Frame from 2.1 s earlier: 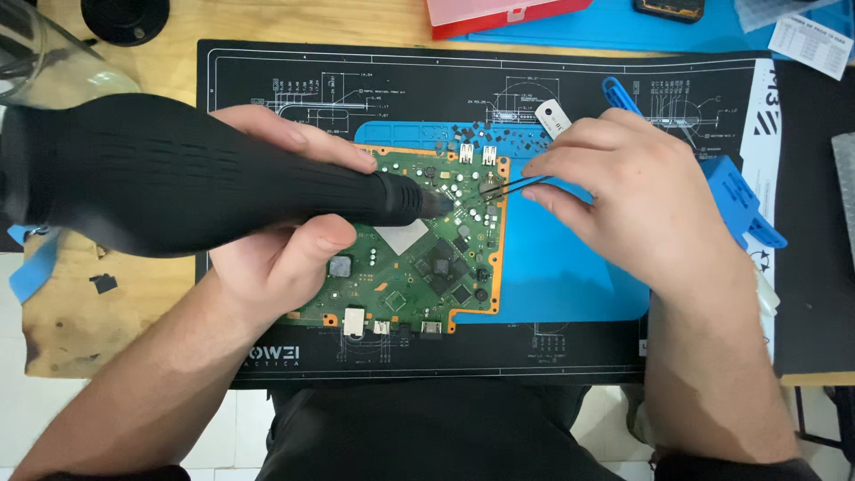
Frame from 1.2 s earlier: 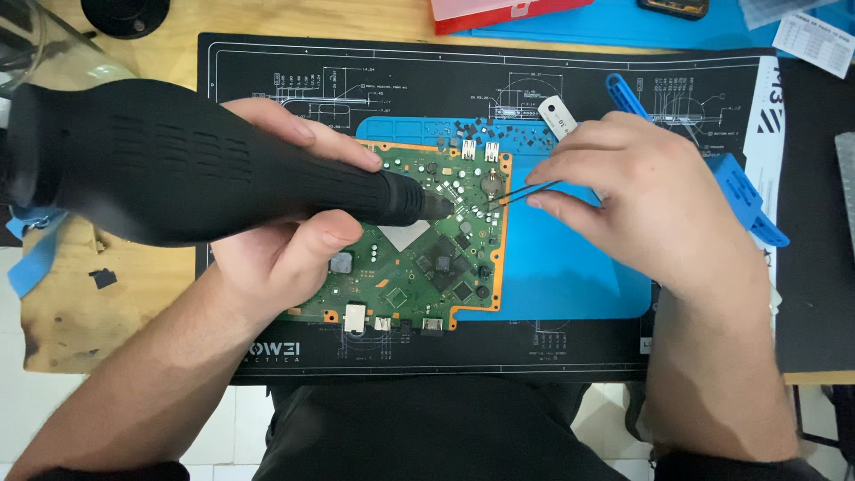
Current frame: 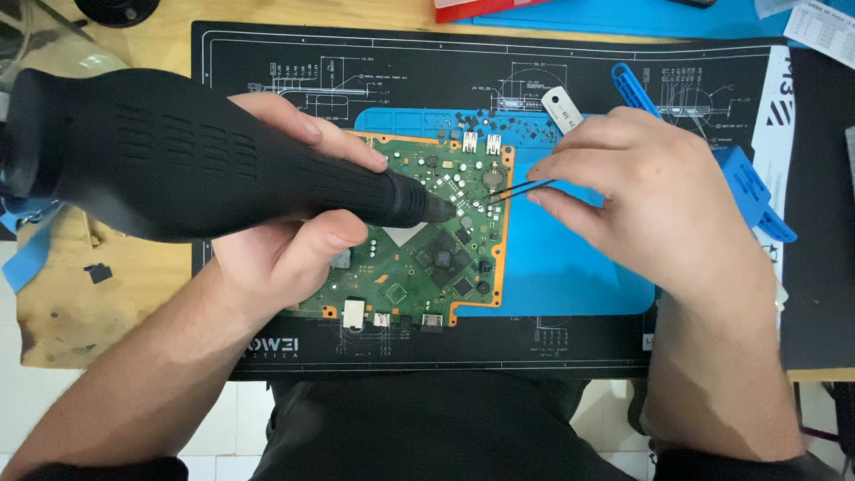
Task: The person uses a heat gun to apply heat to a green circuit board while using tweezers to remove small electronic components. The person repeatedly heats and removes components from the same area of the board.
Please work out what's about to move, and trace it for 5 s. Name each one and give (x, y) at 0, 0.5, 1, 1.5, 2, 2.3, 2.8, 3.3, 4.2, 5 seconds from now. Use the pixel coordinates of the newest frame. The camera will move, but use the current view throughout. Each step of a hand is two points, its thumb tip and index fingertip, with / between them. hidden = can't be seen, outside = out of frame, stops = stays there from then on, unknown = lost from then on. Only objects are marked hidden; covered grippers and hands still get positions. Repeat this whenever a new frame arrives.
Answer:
black heat gun: (218, 162) (217, 161) (227, 163) (243, 175) stops
blue tweezers: (524, 188) (519, 213) (515, 212) stops
left hand: (356, 232)/(311, 140) (355, 236)/(314, 143) (356, 240)/(321, 146) (370, 255)/(333, 157) stops
right hand: (535, 200)/(537, 191) (532, 230)/(529, 222) (530, 227)/(529, 219) stops

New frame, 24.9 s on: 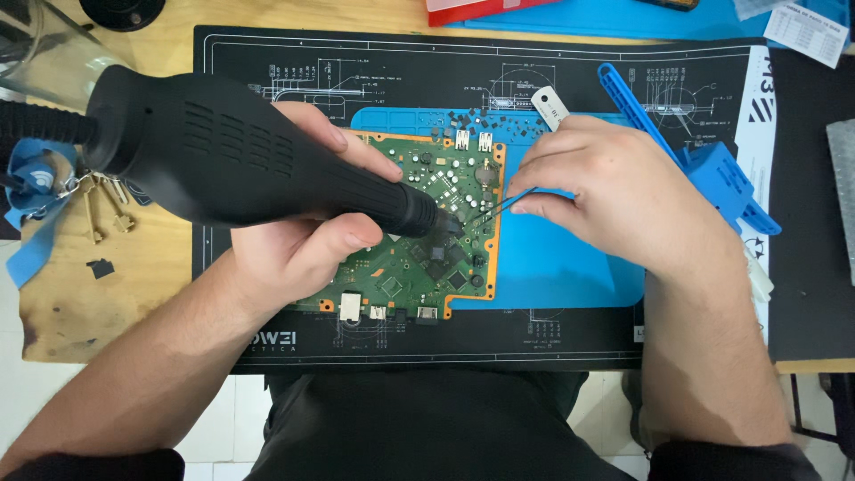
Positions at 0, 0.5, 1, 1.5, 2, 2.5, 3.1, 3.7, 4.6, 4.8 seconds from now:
black heat gun: (258, 160) (257, 161) (257, 161) (257, 160) (255, 160) (254, 160) (232, 154) (210, 151) (216, 151) (220, 152)
left hand: (373, 243)/(340, 152) (371, 241)/(338, 150) (371, 241)/(339, 151) (371, 241)/(339, 151) (371, 243)/(338, 150) (371, 241)/(338, 152) (348, 227)/(309, 135) (328, 219)/(295, 134) (336, 218)/(305, 132) (340, 225)/(309, 136)

